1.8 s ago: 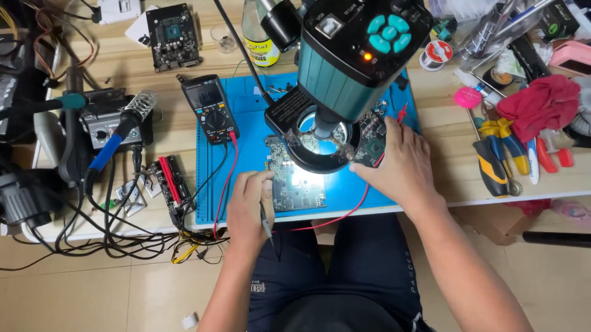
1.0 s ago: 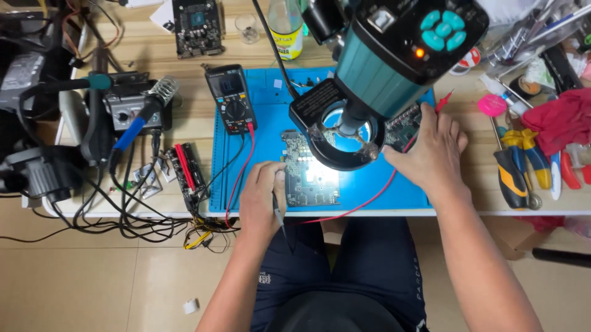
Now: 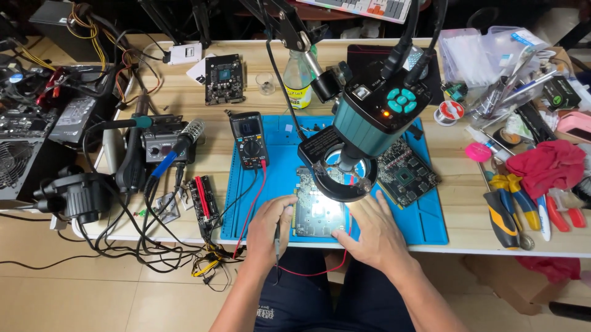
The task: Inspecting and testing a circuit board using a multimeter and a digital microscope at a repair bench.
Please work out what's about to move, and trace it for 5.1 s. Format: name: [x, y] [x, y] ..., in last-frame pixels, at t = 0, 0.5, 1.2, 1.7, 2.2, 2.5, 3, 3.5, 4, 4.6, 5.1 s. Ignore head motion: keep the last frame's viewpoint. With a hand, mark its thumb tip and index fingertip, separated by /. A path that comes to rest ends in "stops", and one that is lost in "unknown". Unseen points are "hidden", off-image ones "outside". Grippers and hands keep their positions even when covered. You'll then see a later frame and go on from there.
green circuit board with gold edge connector: [319, 205] [314, 197] [315, 189] [314, 192] [318, 193] [317, 194] [323, 190] [319, 188] [310, 195] [312, 201] [316, 202]
black multimeter probe: [278, 236] [278, 235] [282, 235] [267, 220] [275, 221] [275, 223] [280, 214] [278, 213] [275, 212] [274, 209] [266, 211]
red multimeter probe: [353, 183] [352, 184] [350, 184] [348, 185] [349, 184] [348, 185] [347, 183] [343, 183] [348, 181] [364, 199] [361, 199]
left hand: [289, 208]/[297, 200] [296, 210]/[299, 196] [295, 209]/[300, 197] [288, 198]/[295, 187] [292, 207]/[298, 192] [291, 207]/[299, 192] [293, 199]/[302, 185] [289, 198]/[297, 187] [292, 199]/[288, 178] [292, 199]/[291, 178] [293, 200]/[293, 179]
right hand: [335, 232]/[340, 196] [333, 230]/[338, 195] [333, 231]/[336, 190] [334, 239]/[335, 195] [332, 238]/[336, 197] [332, 237]/[335, 196] [335, 225]/[340, 199] [332, 224]/[335, 196] [335, 224]/[341, 193] [364, 204]/[358, 192] [343, 207]/[353, 189]

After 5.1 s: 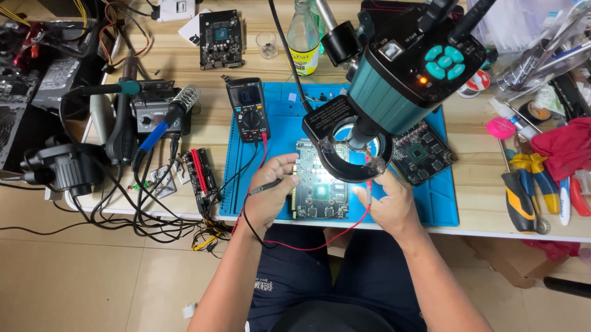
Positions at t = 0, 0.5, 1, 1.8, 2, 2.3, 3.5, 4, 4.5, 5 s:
green circuit board with gold edge connector: [321, 184] [324, 188] [325, 190] [326, 192] [323, 198] stops
black multimeter probe: [267, 186] [273, 190] [288, 206] [295, 212] [277, 221] [285, 237] [350, 186] stops
red multimeter probe: [368, 177] [369, 181] [366, 179] [363, 163] [362, 164] [361, 179] [361, 185] stops
left hand: [296, 175]/[295, 153] [299, 180]/[301, 157] [297, 183]/[304, 166] [298, 183]/[308, 178] [289, 184]/[299, 176] [294, 166]/[303, 152] [377, 140]/[354, 120] stops
right hand: [349, 185]/[360, 166] [355, 189]/[365, 181] [352, 188]/[370, 188] [346, 189]/[351, 175] [348, 195]/[354, 173] [347, 194]/[354, 176] [354, 190]/[356, 180] [354, 192]/[363, 191] [350, 192]/[368, 197] [351, 193]/[363, 191]

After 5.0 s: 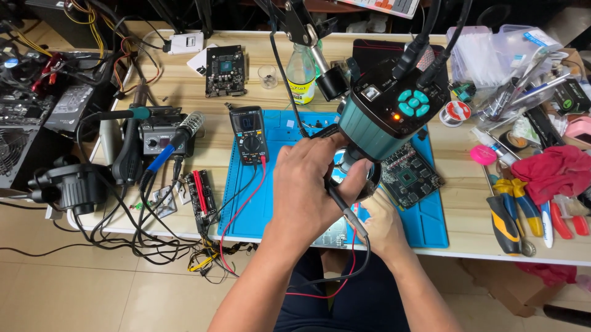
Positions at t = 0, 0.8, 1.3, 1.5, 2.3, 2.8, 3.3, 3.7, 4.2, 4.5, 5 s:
black multimeter probe: [344, 207] [289, 205] [304, 191] [306, 188] [302, 192] [304, 195] [307, 200] [308, 202] [311, 205] stops
red multimeter probe: [356, 208] [378, 198] [376, 198] [374, 199] [373, 201] [369, 202] [367, 203] stops
left hand: [366, 163]/[351, 144] [313, 194]/[305, 189] [316, 189]/[319, 182] [317, 190]/[317, 185] [314, 196]/[315, 188] [316, 201]/[316, 193] [319, 202]/[320, 195] [319, 202]/[320, 195] [323, 203]/[320, 196] stops
right hand: [347, 213]/[358, 212] [364, 191]/[357, 185] [350, 184]/[353, 180] [347, 185]/[351, 180] [338, 186]/[345, 183] [336, 192]/[339, 184] [334, 196]/[338, 184] [335, 199]/[338, 192] stops

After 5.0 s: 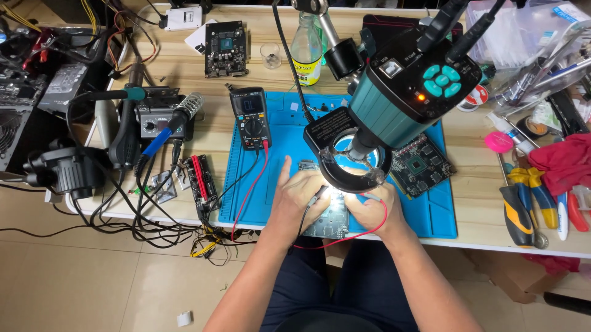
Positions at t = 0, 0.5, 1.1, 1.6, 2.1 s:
right hand: [338, 186]/[343, 180] [335, 183]/[340, 179] [334, 180]/[336, 170] stops

